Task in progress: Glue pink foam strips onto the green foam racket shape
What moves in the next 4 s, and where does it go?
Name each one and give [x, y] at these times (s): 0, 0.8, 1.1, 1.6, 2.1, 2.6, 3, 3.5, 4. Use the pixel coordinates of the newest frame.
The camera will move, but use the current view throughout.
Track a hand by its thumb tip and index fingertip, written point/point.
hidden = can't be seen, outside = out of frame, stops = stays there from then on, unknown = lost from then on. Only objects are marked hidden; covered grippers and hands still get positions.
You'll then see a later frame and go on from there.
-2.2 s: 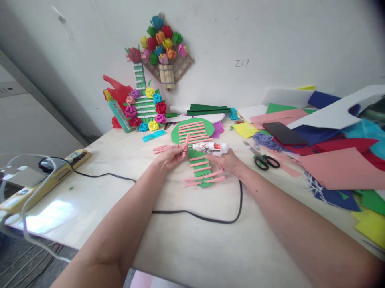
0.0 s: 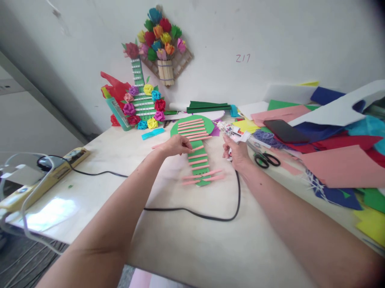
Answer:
white hot glue gun: [233, 134] [233, 134] [232, 134] [232, 134] [232, 134] [231, 134] [227, 136] [218, 138] [217, 138]
right hand: [224, 135]/[226, 142] [223, 136]/[225, 142] [223, 137]/[225, 143] [222, 137]/[225, 143] [222, 138]/[225, 143] [221, 138]/[225, 143] [215, 143]/[217, 145] [210, 147]/[210, 148] [209, 147]/[210, 148]

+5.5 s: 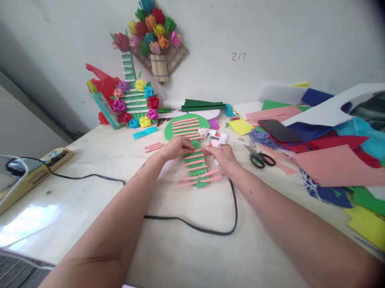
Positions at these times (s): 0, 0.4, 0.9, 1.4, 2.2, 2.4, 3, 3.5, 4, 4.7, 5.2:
short pink foam strip: [152, 146] [152, 146] [152, 146] [152, 146] [152, 146] [152, 146] [152, 146] [152, 146] [153, 145] [153, 145] [162, 138]
left hand: [195, 152]/[196, 153] [195, 152]/[196, 154] [195, 152]/[196, 154] [194, 151]/[196, 153] [189, 146]/[189, 134] [186, 146]/[187, 133] [188, 152]/[188, 135] [192, 151]/[191, 136] [183, 141]/[180, 128] [151, 150]/[152, 148] [163, 139]/[162, 138]

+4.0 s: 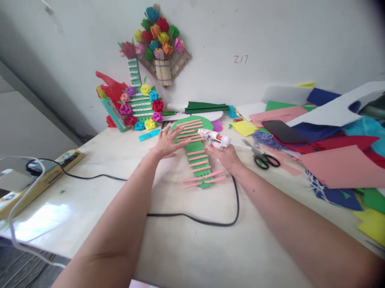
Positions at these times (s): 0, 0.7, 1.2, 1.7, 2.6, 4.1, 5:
white hot glue gun: [215, 139] [222, 135] [223, 134] [226, 132] [223, 131] [223, 139] [228, 130]
short pink foam strip: [158, 147] [158, 146] [166, 140] [182, 140] [210, 142] [189, 140] [205, 141]
left hand: [187, 143]/[183, 129] [156, 151]/[157, 149] [167, 140]/[167, 139] unknown
right hand: [208, 147]/[209, 145] [212, 143]/[213, 144] [213, 143]/[214, 145] [213, 141]/[216, 141] [212, 141]/[215, 140] [215, 146]/[215, 149] [214, 139]/[216, 139]

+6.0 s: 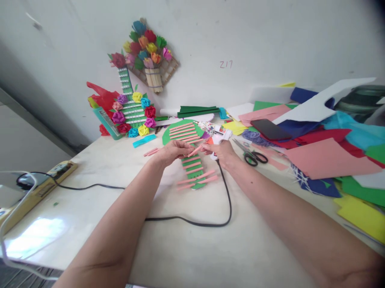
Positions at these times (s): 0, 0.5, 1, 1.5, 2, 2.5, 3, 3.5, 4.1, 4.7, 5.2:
white hot glue gun: [216, 132] [214, 132] [215, 138] [212, 139] [210, 141] [208, 143] [209, 142] [207, 144] [208, 143] [208, 142] [205, 145]
short pink foam strip: [196, 151] [195, 151] [181, 144] stops
left hand: [193, 153]/[193, 154] [195, 154]/[194, 155] [182, 147]/[182, 148] [180, 148]/[180, 151] [181, 148]/[180, 151] [181, 148]/[180, 151] [181, 149]/[181, 152] [181, 148]/[181, 151] [181, 148]/[182, 151] [181, 148]/[182, 150] [180, 146]/[181, 148]
right hand: [202, 145]/[205, 143] [202, 144]/[204, 142] [207, 144]/[207, 146] [206, 149]/[206, 149] [204, 150]/[205, 152] [201, 152]/[205, 153] [202, 151]/[206, 152] [200, 152]/[205, 153] [200, 152]/[207, 154] [200, 151]/[205, 152] [199, 154]/[202, 153]

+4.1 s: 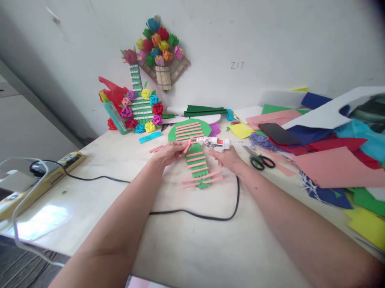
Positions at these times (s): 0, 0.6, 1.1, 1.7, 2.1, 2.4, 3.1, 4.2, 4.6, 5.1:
white hot glue gun: [215, 143] [215, 142] [212, 145] [209, 148] stops
short pink foam strip: [188, 146] [188, 145] [187, 143] [185, 143] [186, 143] [187, 143] [187, 143] [186, 142] [187, 143] [183, 139]
left hand: [188, 146]/[189, 149] [187, 146]/[188, 148] [187, 144]/[187, 146] [185, 143]/[187, 145] [186, 144]/[188, 145] [186, 144]/[187, 148] [186, 144]/[188, 144] [185, 143]/[187, 144] [186, 144]/[187, 145] [183, 141]/[184, 141]
right hand: [206, 152]/[213, 154] [207, 151]/[211, 152] [205, 153]/[208, 153] [202, 158]/[203, 155] [203, 156]/[203, 152] [204, 154]/[205, 151] [204, 155]/[207, 153] [203, 156]/[204, 154] [203, 155]/[205, 153] [203, 158]/[204, 154]

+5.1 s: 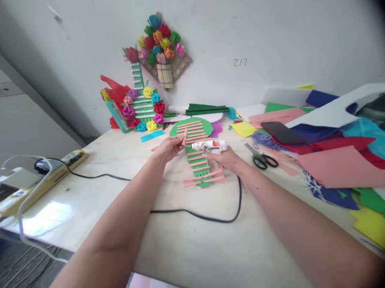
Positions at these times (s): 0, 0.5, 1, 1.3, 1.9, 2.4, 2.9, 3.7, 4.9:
white hot glue gun: [211, 146] [236, 134] [236, 134] [237, 134] [236, 134] [237, 134] [237, 134] [236, 134] [233, 135]
short pink foam strip: [185, 138] [191, 139] [195, 145] stops
left hand: [184, 139]/[186, 139] [192, 145]/[191, 144] [192, 147]/[193, 150] [194, 147]/[193, 150] [194, 147]/[193, 150] [194, 147]/[193, 150] [193, 147]/[193, 150] [184, 144]/[192, 143] [193, 149]/[196, 148]
right hand: [205, 156]/[206, 153] [225, 136]/[230, 144] [225, 136]/[229, 144] [226, 136]/[229, 143] [226, 136]/[229, 143] [226, 136]/[229, 144] [226, 136]/[229, 144] [224, 137]/[226, 141] [222, 139]/[225, 142]

